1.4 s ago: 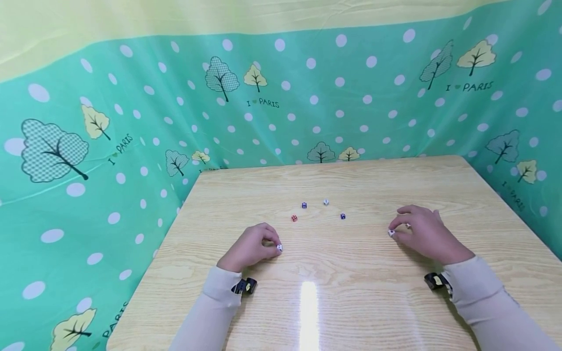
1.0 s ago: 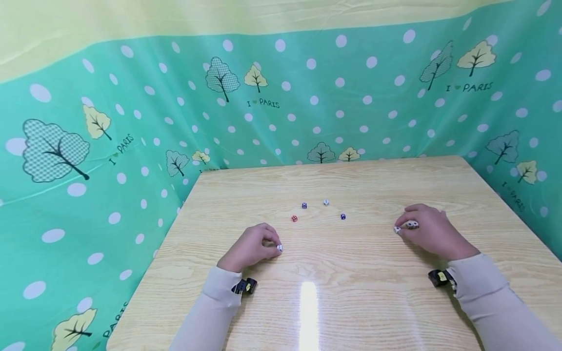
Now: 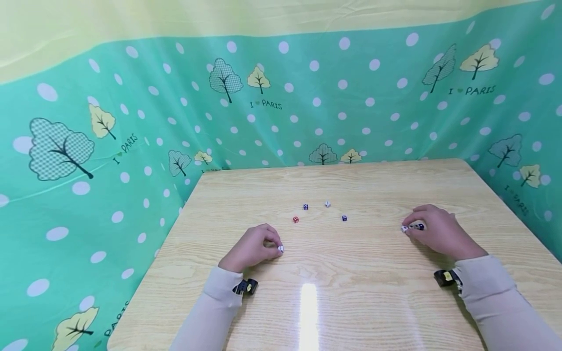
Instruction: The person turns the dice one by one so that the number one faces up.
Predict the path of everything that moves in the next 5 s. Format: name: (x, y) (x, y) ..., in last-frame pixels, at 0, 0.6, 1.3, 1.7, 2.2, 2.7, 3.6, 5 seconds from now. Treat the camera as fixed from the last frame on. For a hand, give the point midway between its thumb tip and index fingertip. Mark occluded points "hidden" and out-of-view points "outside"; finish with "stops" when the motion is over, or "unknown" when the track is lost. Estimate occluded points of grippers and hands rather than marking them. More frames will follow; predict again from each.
blue die: (344, 218) (344, 218) (344, 218) (344, 218) (344, 218) (343, 219) (347, 226) (360, 264)
right hand: (404, 231) (406, 230) (393, 222) (369, 216) (350, 217) (342, 222) (345, 230) (358, 269)

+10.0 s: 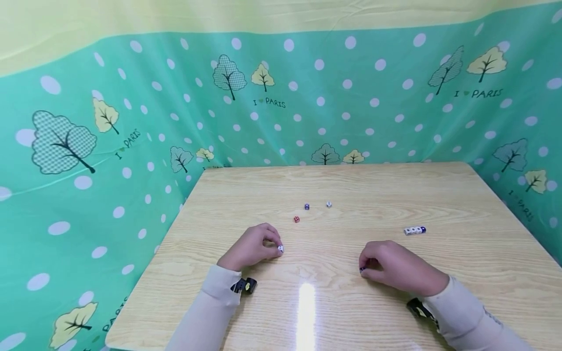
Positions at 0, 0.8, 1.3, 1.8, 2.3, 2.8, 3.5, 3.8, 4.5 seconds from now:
blue die: (362, 269) (363, 271) (364, 270) (363, 269) (364, 267) (367, 267) (367, 267) (369, 263) (398, 238)
right hand: (360, 275) (360, 274) (359, 278) (360, 276) (362, 271) (365, 270) (366, 270) (368, 267) (397, 242)

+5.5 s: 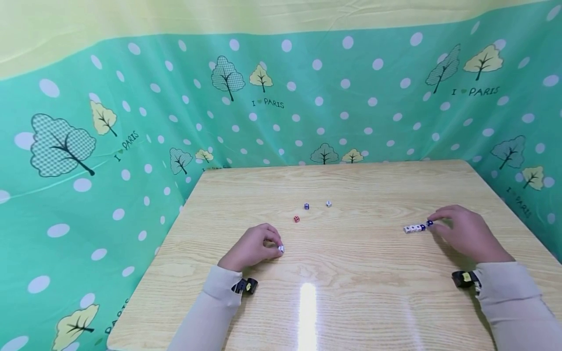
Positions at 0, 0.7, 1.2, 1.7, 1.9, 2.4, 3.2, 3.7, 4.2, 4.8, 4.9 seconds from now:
white die: (328, 204) (328, 204) (328, 204) (328, 204) (328, 204) (328, 204) (328, 204) (328, 204) (327, 205) (336, 212) (339, 218)
right hand: (430, 226) (427, 229) (426, 232) (425, 231) (425, 231) (415, 228) (355, 225) (333, 208) (327, 208) (336, 214) (338, 218)

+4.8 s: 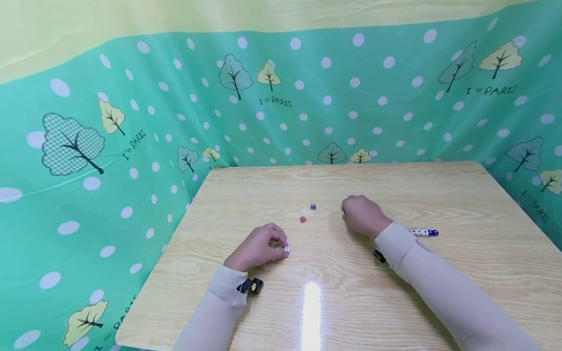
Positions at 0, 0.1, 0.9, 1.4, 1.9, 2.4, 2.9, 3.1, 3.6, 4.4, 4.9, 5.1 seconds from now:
white die: (343, 214) (346, 220) (360, 254) (350, 263) stops
right hand: (343, 215) (346, 220) (358, 260) (348, 267) stops

